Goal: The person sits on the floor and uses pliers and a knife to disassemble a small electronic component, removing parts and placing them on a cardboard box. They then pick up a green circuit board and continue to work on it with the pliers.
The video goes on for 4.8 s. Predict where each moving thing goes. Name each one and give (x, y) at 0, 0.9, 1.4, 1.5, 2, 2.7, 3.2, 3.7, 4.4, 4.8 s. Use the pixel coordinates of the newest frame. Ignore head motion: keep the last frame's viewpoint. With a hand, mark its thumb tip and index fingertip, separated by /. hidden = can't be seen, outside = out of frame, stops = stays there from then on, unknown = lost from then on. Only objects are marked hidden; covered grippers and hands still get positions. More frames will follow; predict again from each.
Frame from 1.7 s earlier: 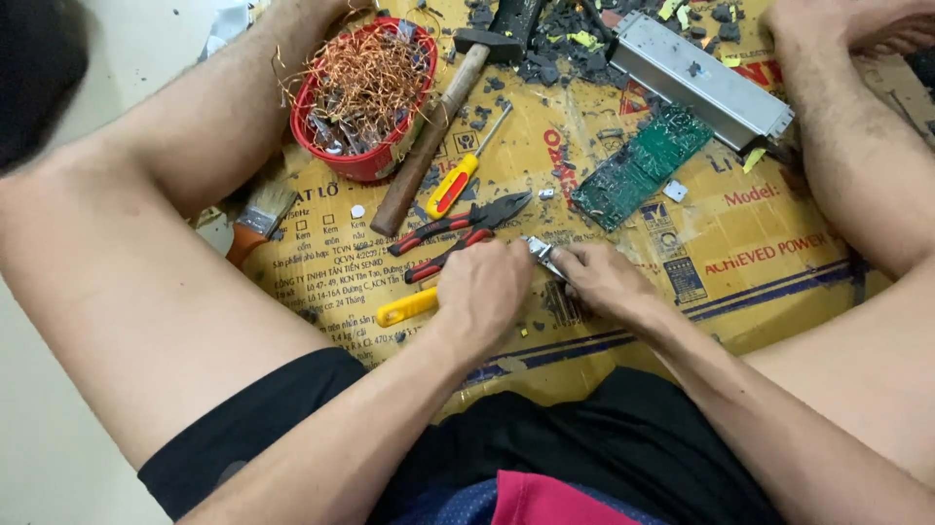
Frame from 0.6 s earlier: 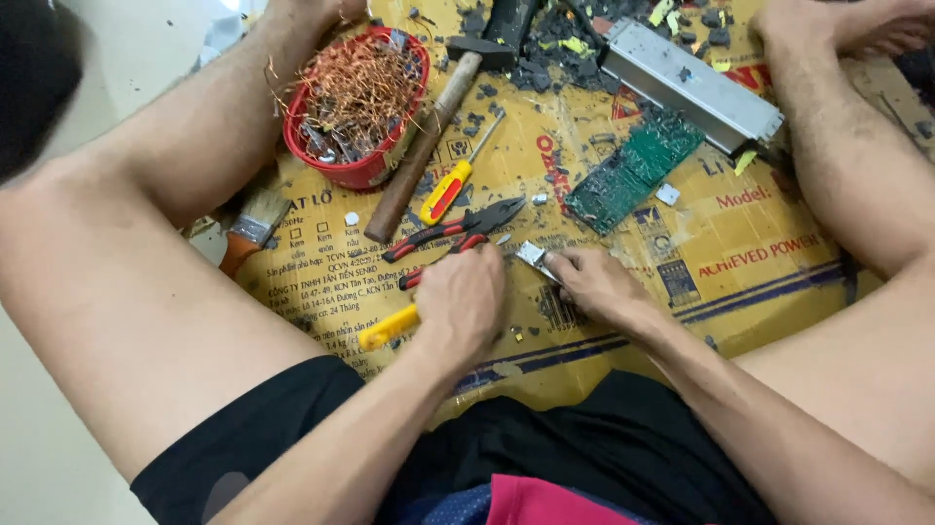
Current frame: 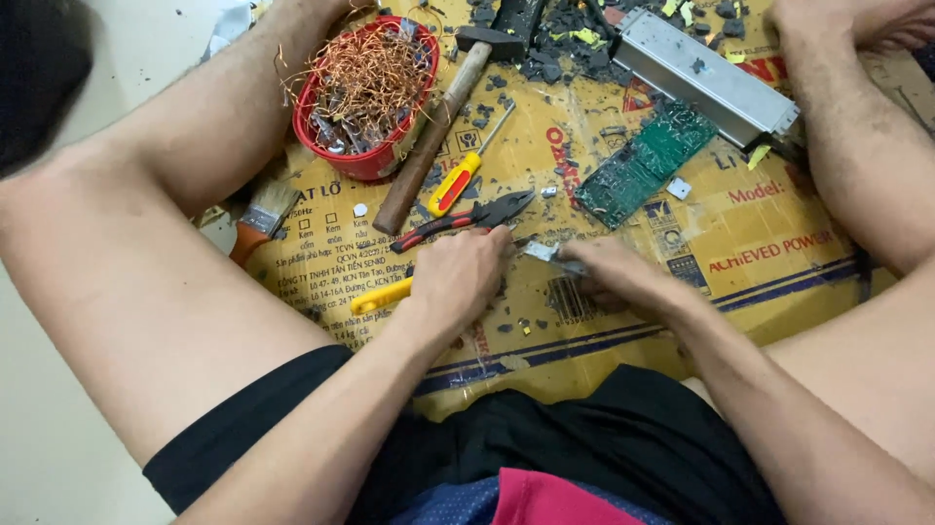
yellow-handled knife: (424, 283) (426, 272) (425, 270) (421, 268) (432, 263) (432, 268) (434, 272) (432, 277) (424, 302) (452, 280)
left hand: (497, 244)/(497, 249) (530, 266)/(499, 280) (531, 263)/(501, 275) (529, 258)/(495, 265) (519, 256)/(490, 271) (513, 268)/(487, 279) (523, 267)/(491, 279) (510, 266)/(496, 273) (514, 257)/(491, 274) (516, 249)/(511, 258)
right hand: (568, 253)/(564, 279) (558, 255)/(571, 284) (561, 252)/(575, 283) (568, 254)/(578, 278) (568, 260)/(583, 286) (573, 260)/(589, 288) (571, 258)/(590, 288) (570, 259)/(587, 289) (587, 247)/(569, 253) (564, 265)/(556, 259)

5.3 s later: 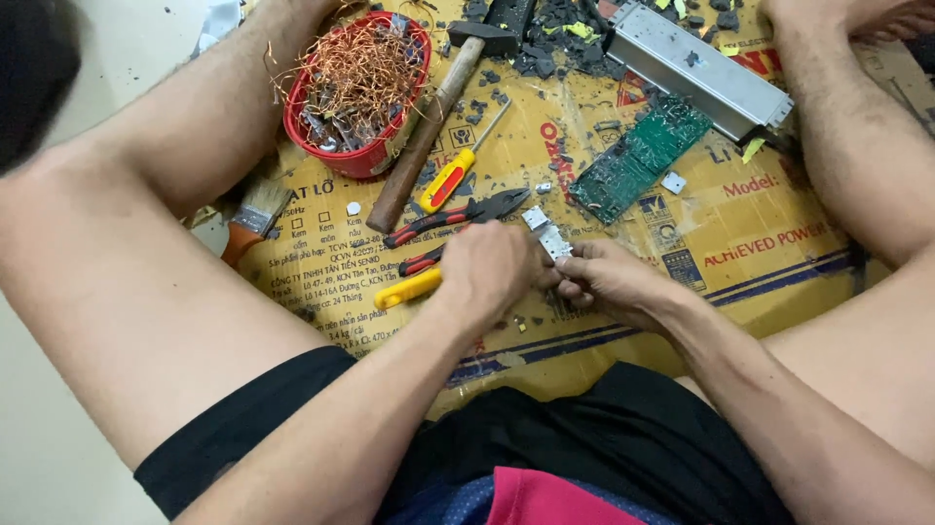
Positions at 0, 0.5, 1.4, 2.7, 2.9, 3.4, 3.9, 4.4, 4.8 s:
yellow-handled knife: (446, 276) (453, 291) (454, 302) (451, 291) (448, 285) (452, 288) (447, 282) (454, 281) (459, 278)
small silver metal heat sink: (551, 239) (548, 236) (550, 233) (552, 224) (552, 223) (550, 227) (554, 227) (570, 214) (567, 212)
left hand: (515, 246)/(505, 264) (548, 247)/(526, 266) (548, 235)/(529, 263) (511, 238)/(508, 242) (511, 238)/(509, 242) (516, 242)/(516, 248) (521, 239)/(513, 249) (540, 218)/(521, 233) (526, 221)/(517, 233)
right hand: (558, 262)/(558, 266) (562, 257)/(555, 256) (571, 254)/(559, 257) (563, 234)/(562, 251) (567, 232)/(567, 245) (564, 239)/(563, 250) (566, 239)/(562, 249) (580, 221)/(570, 227) (564, 211)/(573, 226)

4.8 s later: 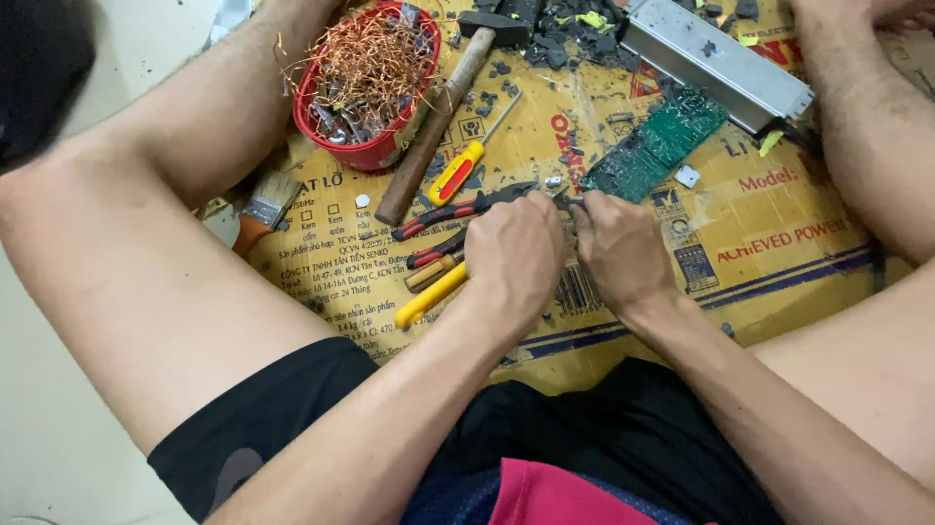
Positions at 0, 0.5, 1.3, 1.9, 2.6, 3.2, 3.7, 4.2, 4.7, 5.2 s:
yellow-handled knife: (467, 270) (460, 277) (448, 288) (411, 282) (398, 275) (409, 274) (335, 241) stops
small silver metal heat sink: (577, 203) (582, 205) (569, 221) (621, 152) (653, 56) (413, 25) (427, 38) stops
green circuit board: (653, 149) (653, 149) (653, 149) (653, 149) (653, 149) (653, 149) (642, 162) (610, 149) (585, 199) (602, 220)
left hand: (536, 212)/(526, 224) (568, 220)/(562, 239) (522, 238)/(524, 243) (464, 253)/(465, 234) (440, 247)/(427, 239) (450, 252)/(441, 245) (373, 228)/(320, 182) (475, 263)/(456, 242) (457, 285)/(451, 276) (520, 265)/(522, 262)
right hand: (574, 201)/(583, 217) (590, 209)/(594, 224) (600, 239)/(592, 263) (623, 180)/(608, 200) (698, 77)/(706, 98) (444, 42)/(451, 102) (661, 175)/(611, 130) (590, 143)/(607, 146) (546, 215)/(593, 171) (559, 243)/(579, 179)

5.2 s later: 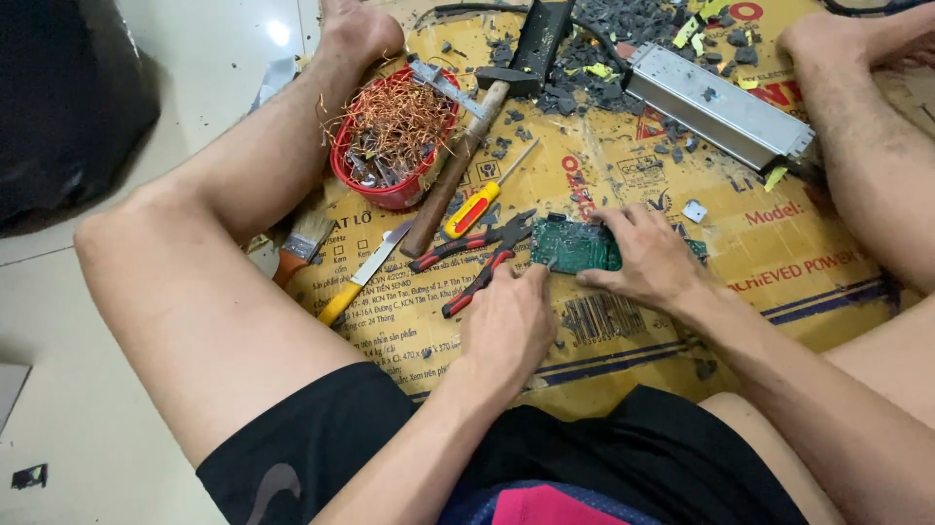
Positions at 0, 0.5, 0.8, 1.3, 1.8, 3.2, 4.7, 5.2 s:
green circuit board: (614, 249) (632, 254) (636, 251) (624, 247) (631, 246) (628, 261) (636, 246) (626, 248)
red and black pliers: (482, 252) (482, 252) (482, 252) (482, 252) (482, 252) (485, 232) (571, 236) (578, 220)
left hand: (536, 291)/(539, 289) (555, 294)/(559, 277) (562, 288)/(560, 276) (578, 268)/(569, 262) (574, 259)/(567, 252) (535, 246)/(525, 241) (577, 273)/(580, 264) (565, 240)/(556, 238)
right hand: (575, 271)/(594, 211) (577, 273)/(590, 224) (581, 270)/(595, 223) (589, 265)/(610, 213) (594, 267)/(608, 220) (587, 266)/(634, 222) (575, 236)/(614, 213) (589, 263)/(617, 223)

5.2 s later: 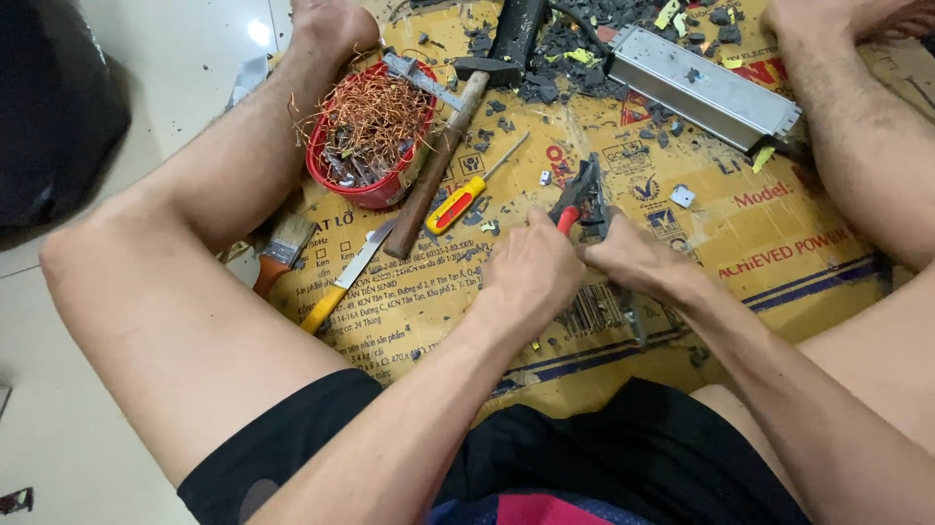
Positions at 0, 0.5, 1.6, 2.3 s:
green circuit board: (614, 248) (621, 251) (637, 238) (621, 257)
red and black pliers: (562, 222) (573, 211) (528, 233) (507, 253)
left hand: (550, 243)/(542, 240) (588, 232)/(559, 242) (532, 266)/(513, 270) (512, 285)/(518, 271)
right hand: (578, 262)/(605, 219) (590, 246)/(616, 235) (620, 244)/(610, 166) (555, 207)/(549, 180)

